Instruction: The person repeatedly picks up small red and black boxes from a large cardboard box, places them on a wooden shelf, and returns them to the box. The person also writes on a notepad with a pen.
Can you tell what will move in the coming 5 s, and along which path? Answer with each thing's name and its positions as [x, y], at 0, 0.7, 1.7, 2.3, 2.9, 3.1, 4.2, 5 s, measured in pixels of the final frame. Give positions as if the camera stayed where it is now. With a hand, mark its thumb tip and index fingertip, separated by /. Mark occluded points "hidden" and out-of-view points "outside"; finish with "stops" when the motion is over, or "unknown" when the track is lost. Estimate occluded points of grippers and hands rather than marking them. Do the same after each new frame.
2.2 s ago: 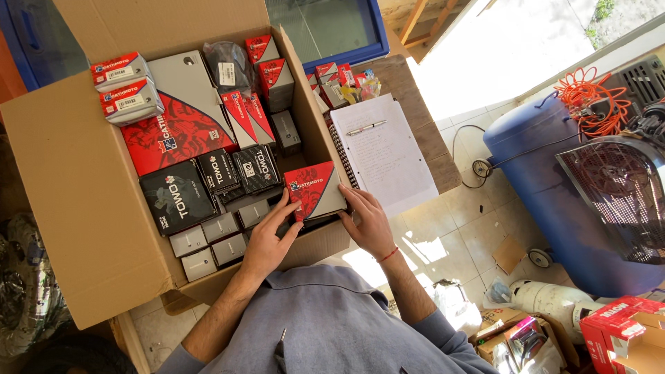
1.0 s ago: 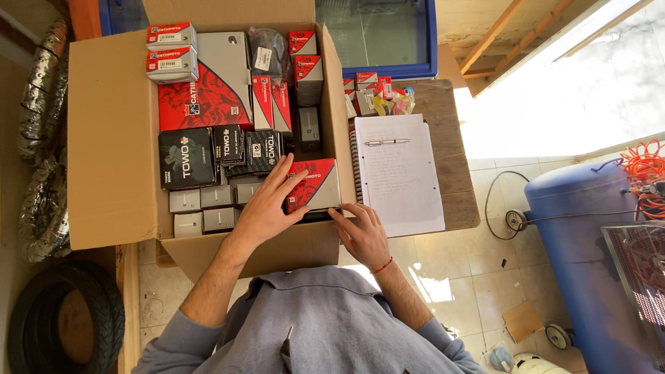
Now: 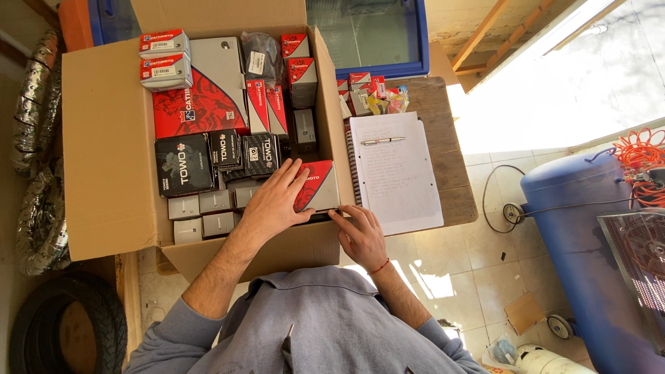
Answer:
left hand: [311, 213]/[308, 171] [312, 212]/[307, 171] [315, 198]/[309, 174] [292, 223]/[283, 169] [287, 208]/[279, 184] [288, 209]/[279, 184] [287, 211]/[279, 179] [302, 215]/[292, 171]
right hand: [345, 225]/[330, 213] [346, 223]/[329, 213] [347, 224]/[330, 215] [348, 214]/[338, 209] [333, 195]/[334, 191] [330, 174]/[330, 168] [313, 137]/[316, 105] [305, 206]/[302, 197]

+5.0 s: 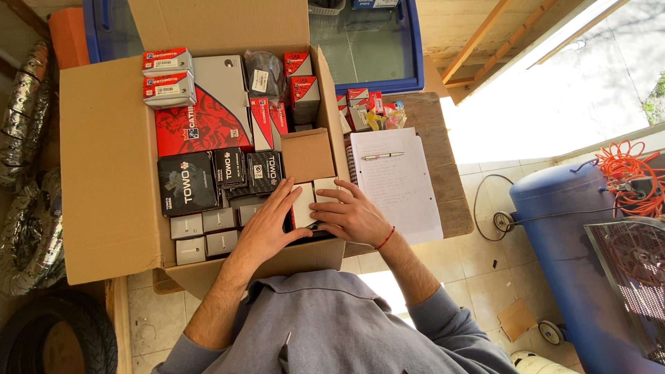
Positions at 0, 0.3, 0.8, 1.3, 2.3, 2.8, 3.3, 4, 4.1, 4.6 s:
left hand: [311, 233]/[301, 189] [312, 233]/[301, 188] [312, 233]/[301, 188] [311, 235]/[302, 189] [325, 239]/[326, 218] [292, 225]/[290, 206] [295, 227]/[291, 207] [296, 227]/[291, 207] [296, 226]/[291, 206] [290, 226]/[291, 202]
right hand: [315, 226]/[312, 216] [320, 219]/[324, 214] [352, 215]/[348, 202] [341, 224]/[339, 205] [338, 226]/[338, 207] [338, 226]/[338, 207] [337, 227]/[337, 207] [338, 226]/[339, 207] [338, 226]/[339, 206] [349, 224]/[364, 194]

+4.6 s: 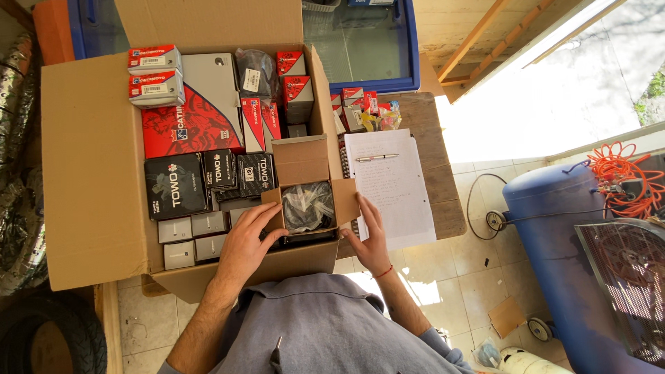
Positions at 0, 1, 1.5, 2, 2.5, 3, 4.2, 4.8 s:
left hand: [281, 229]/[282, 205] [247, 215]/[245, 200] [290, 226]/[293, 208] [295, 231]/[299, 214] [296, 235]/[299, 215] [269, 218]/[269, 198] [296, 239]/[292, 234] [314, 242]/[297, 221]
right hand: [341, 228]/[356, 197] [325, 232]/[318, 220] [329, 234]/[321, 221] [338, 227]/[326, 215] [336, 144]/[329, 127] [328, 165]/[322, 155] [332, 232]/[330, 226] [335, 232]/[331, 225]

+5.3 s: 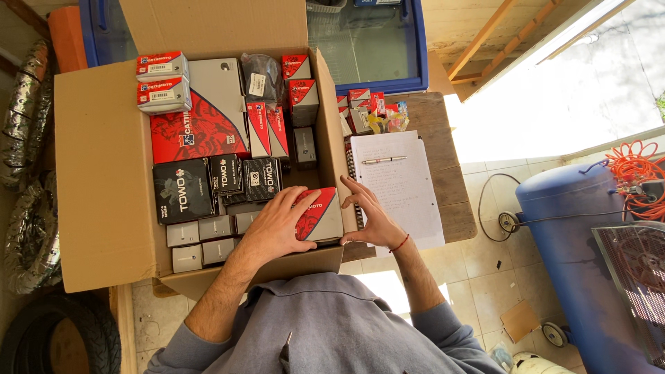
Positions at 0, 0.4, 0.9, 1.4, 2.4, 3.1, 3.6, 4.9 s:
red and grey Catimoto box: [317, 215] [314, 213] [306, 193] [309, 142] [307, 142] [306, 141] [305, 135] [305, 135]
left hand: [315, 250]/[318, 193] [310, 246]/[314, 195] [307, 227]/[303, 174] [287, 195]/[288, 178] [279, 193]/[276, 180] [279, 193]/[277, 180] [280, 193]/[277, 180] [305, 249]/[305, 231]
right hand: [338, 246]/[344, 208] [331, 246]/[336, 199] [327, 225]/[320, 159] [311, 173]/[304, 119] [314, 162]/[294, 128] [313, 162]/[295, 133] [306, 147]/[300, 123] [320, 240]/[321, 222]

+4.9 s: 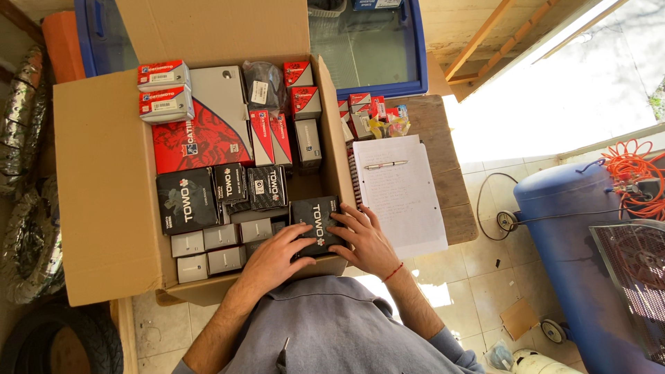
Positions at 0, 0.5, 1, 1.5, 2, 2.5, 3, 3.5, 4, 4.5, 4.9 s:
left hand: [313, 260]/[313, 242] [299, 244]/[304, 230] [268, 224]/[270, 207] [270, 228]/[273, 213] [314, 255]/[316, 243] [324, 260]/[322, 242] [326, 258]/[324, 237] [329, 262]/[329, 243] [240, 315]/[241, 296] outside outside
right hand: [328, 250]/[329, 232] [331, 245]/[328, 231] [333, 244]/[327, 231] [333, 243]/[327, 231] [335, 242]/[330, 231] [337, 242]/[333, 230] [342, 241]/[336, 231] [341, 243]/[333, 233] [327, 249]/[318, 242] [207, 325]/[188, 320] outside

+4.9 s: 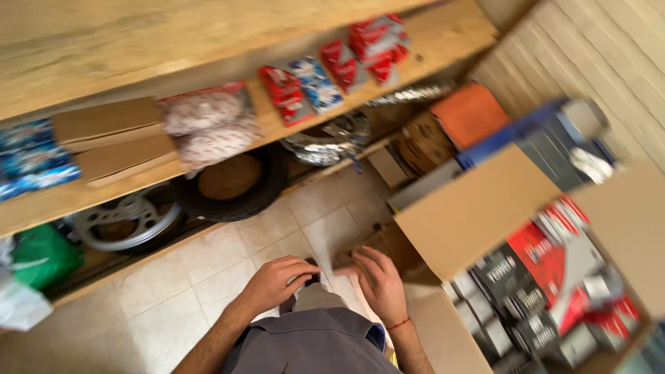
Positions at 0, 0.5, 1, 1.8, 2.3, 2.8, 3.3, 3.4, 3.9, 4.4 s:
left hand: [310, 276]/[321, 271] [194, 231]/[203, 220] [108, 216]/[114, 210] outside outside outside outside outside outside outside
right hand: [360, 270]/[356, 258] [230, 223]/[217, 218] [129, 191]/[117, 193] outside outside outside outside outside outside outside

